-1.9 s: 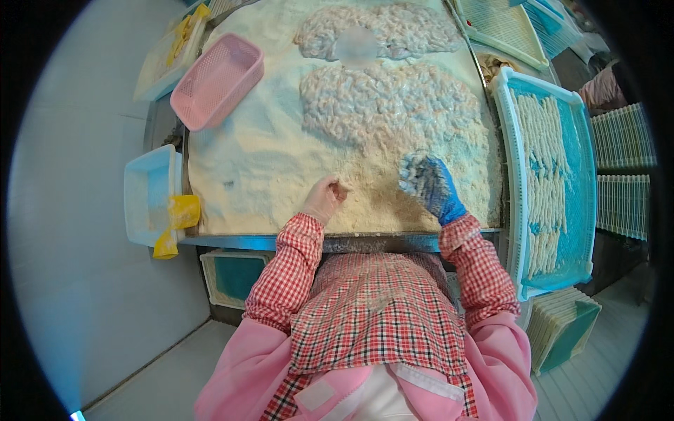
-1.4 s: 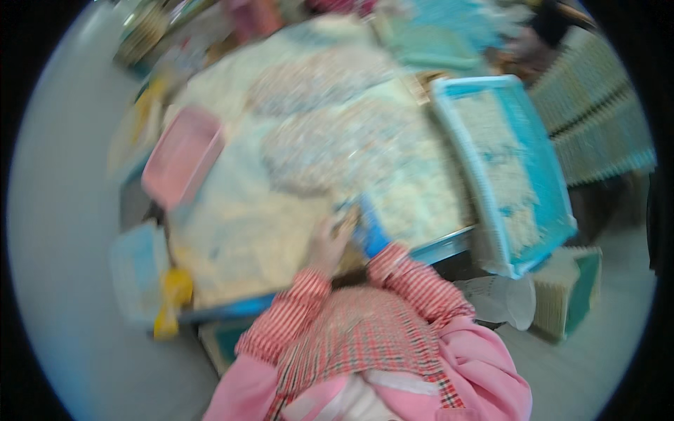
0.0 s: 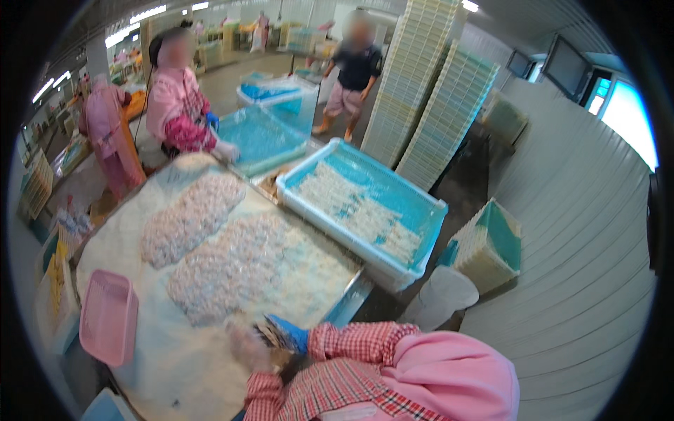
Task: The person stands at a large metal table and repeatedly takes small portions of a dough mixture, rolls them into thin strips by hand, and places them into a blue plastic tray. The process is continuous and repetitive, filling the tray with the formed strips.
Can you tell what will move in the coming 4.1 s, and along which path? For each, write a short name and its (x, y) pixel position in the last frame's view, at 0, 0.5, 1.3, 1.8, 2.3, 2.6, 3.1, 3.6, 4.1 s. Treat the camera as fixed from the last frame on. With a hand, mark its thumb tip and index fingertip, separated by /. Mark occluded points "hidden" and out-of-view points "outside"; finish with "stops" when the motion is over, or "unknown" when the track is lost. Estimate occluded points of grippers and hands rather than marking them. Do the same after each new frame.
flour-coated dough strip: (270, 336) (347, 259) hidden hidden hidden hidden hidden hidden hidden
flour-coated dough strip: hidden hidden (241, 310) (254, 339) (230, 363) (240, 356) (257, 342) (275, 328) (383, 198)
left hand: (252, 332)/(238, 323) (280, 356)/(279, 338) (249, 315)/(244, 313) (245, 350)/(236, 351) (235, 374)/(225, 367) (239, 367)/(229, 367) (265, 332)/(248, 323) (258, 308)/(246, 301) (187, 336)/(187, 344)
right hand: (271, 316)/(261, 321) (340, 249)/(333, 254) (394, 220)/(389, 216) (275, 333)/(261, 325) (271, 341)/(259, 337) (272, 349)/(267, 343) (256, 336)/(246, 336) (266, 316)/(255, 320) (378, 198)/(373, 204)

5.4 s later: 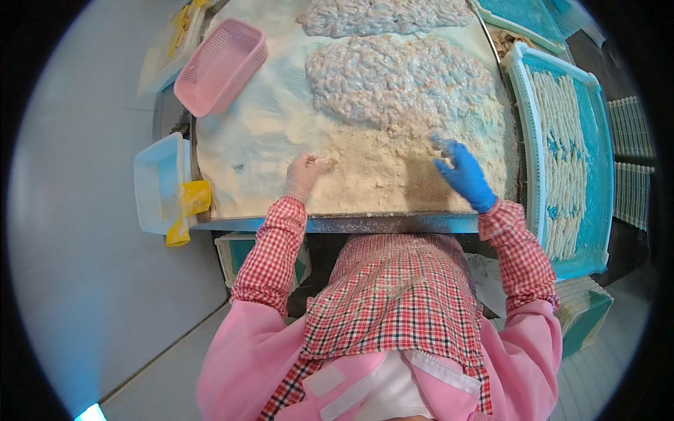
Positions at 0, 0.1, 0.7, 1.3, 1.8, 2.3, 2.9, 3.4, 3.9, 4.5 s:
flour-coated dough strip: (329, 161) (323, 158) (303, 152) (362, 167) (410, 187) (431, 149) (407, 185) (408, 175) (439, 179) (588, 183)
left hand: (324, 167)/(320, 162) (323, 170)/(321, 162) (305, 152)/(304, 149) (363, 178)/(357, 167) (413, 162)/(409, 139) (434, 157)/(431, 149) (417, 160)/(414, 137) (368, 154)/(356, 142) (420, 128)/(406, 107) (376, 72)/(379, 63)
right hand: (435, 162)/(432, 137) (406, 172)/(402, 149) (425, 175)/(409, 162) (375, 168)/(368, 170) (424, 165)/(411, 148) (482, 165)/(461, 154) (408, 167)/(408, 149) (421, 153)/(406, 157) (456, 159)/(437, 156) (601, 180)/(591, 174)

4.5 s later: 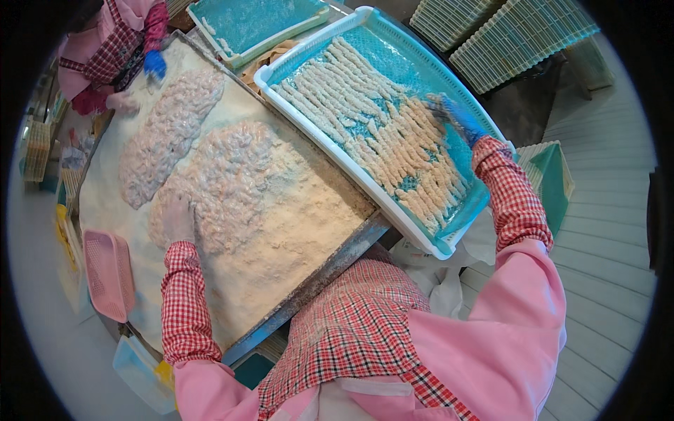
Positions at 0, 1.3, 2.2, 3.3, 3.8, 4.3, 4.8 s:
flour-coated dough strip: hidden (224, 295) (234, 288) (233, 248) (399, 44) (374, 67) hidden
left hand: (190, 206)/(186, 197) (225, 304)/(222, 305) (232, 307)/(226, 303) (209, 233)/(200, 225) (176, 251)/(168, 249) (174, 245)/(170, 243) (218, 284)/(213, 280)
right hand: (442, 94)/(430, 97) (262, 281)/(247, 269) (253, 285)/(246, 282) (228, 226)/(225, 238) (386, 28)/(381, 42) (388, 52)/(384, 58) (329, 134)/(317, 116)

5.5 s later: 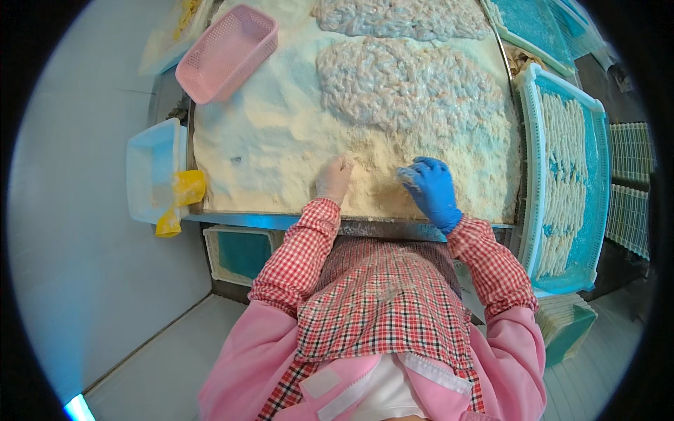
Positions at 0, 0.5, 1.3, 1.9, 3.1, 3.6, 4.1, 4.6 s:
flour-coated dough strip: (351, 161) (403, 170) (418, 179) (429, 200) hidden hidden hidden hidden
flour-coated dough strip: hidden hidden hidden hidden (394, 140) (390, 165) (391, 183) (404, 182)
left hand: (352, 166)/(345, 160) (401, 179)/(396, 163) (414, 182)/(409, 171) (443, 189)/(445, 160) (379, 154)/(377, 147) (373, 178)/(370, 169) (381, 177)/(386, 160) (410, 169)/(404, 148)
right hand: (410, 181)/(403, 168) (472, 154)/(463, 157) (436, 165)/(418, 159) (436, 181)/(423, 166) (458, 179)/(462, 162) (449, 182)/(447, 162) (409, 199)/(406, 185) (422, 166)/(405, 164)

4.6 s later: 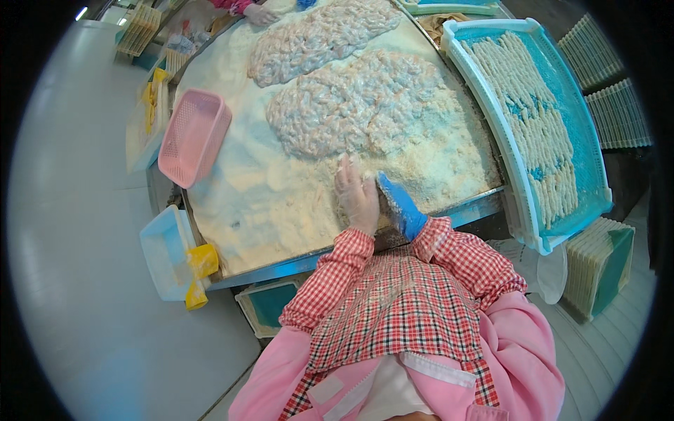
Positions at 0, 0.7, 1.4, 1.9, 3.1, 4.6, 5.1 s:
flour-coated dough strip: (376, 193) (584, 128) hidden hidden hidden hidden hidden
flour-coated dough strip: hidden hidden (379, 152) (356, 184) (526, 181) hidden hidden
flour-coated dough strip: hidden hidden hidden hidden hidden (327, 200) (367, 184)
left hand: (374, 180)/(362, 163) (369, 106)/(361, 99) (370, 152)/(377, 145) (354, 187)/(355, 179) (324, 196)/(313, 186) (326, 203)/(324, 198) (363, 193)/(355, 185)
right hand: (388, 171)/(374, 176) (583, 115)/(572, 117) (579, 136)/(575, 132) (411, 186)/(403, 166) (526, 157)/(513, 153) (364, 180)/(358, 177) (378, 167)/(366, 168)

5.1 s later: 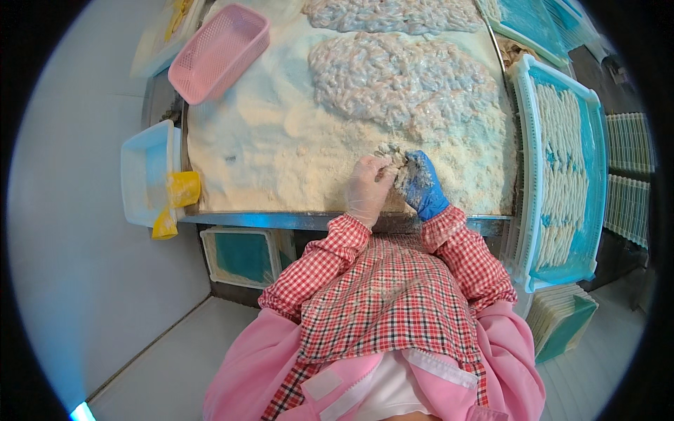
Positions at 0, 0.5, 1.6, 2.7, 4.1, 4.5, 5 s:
flour-coated dough strip: (394, 164) (405, 179) (573, 247) hidden hidden hidden hidden
flour-coated dough strip: hidden hidden hidden hidden (381, 129) (380, 159) (345, 165)
left hand: (388, 172)/(382, 160) (412, 154)/(410, 129) (375, 87)/(370, 83) (380, 176)/(377, 159) (381, 142)/(380, 132) (372, 163)/(366, 153) (332, 164)/(323, 150)
right hand: (410, 152)/(397, 148) (417, 168)/(409, 144) (582, 245)/(576, 239) (398, 174)/(393, 172) (593, 215)/(593, 213) (511, 164)/(516, 144) (393, 170)/(388, 160)

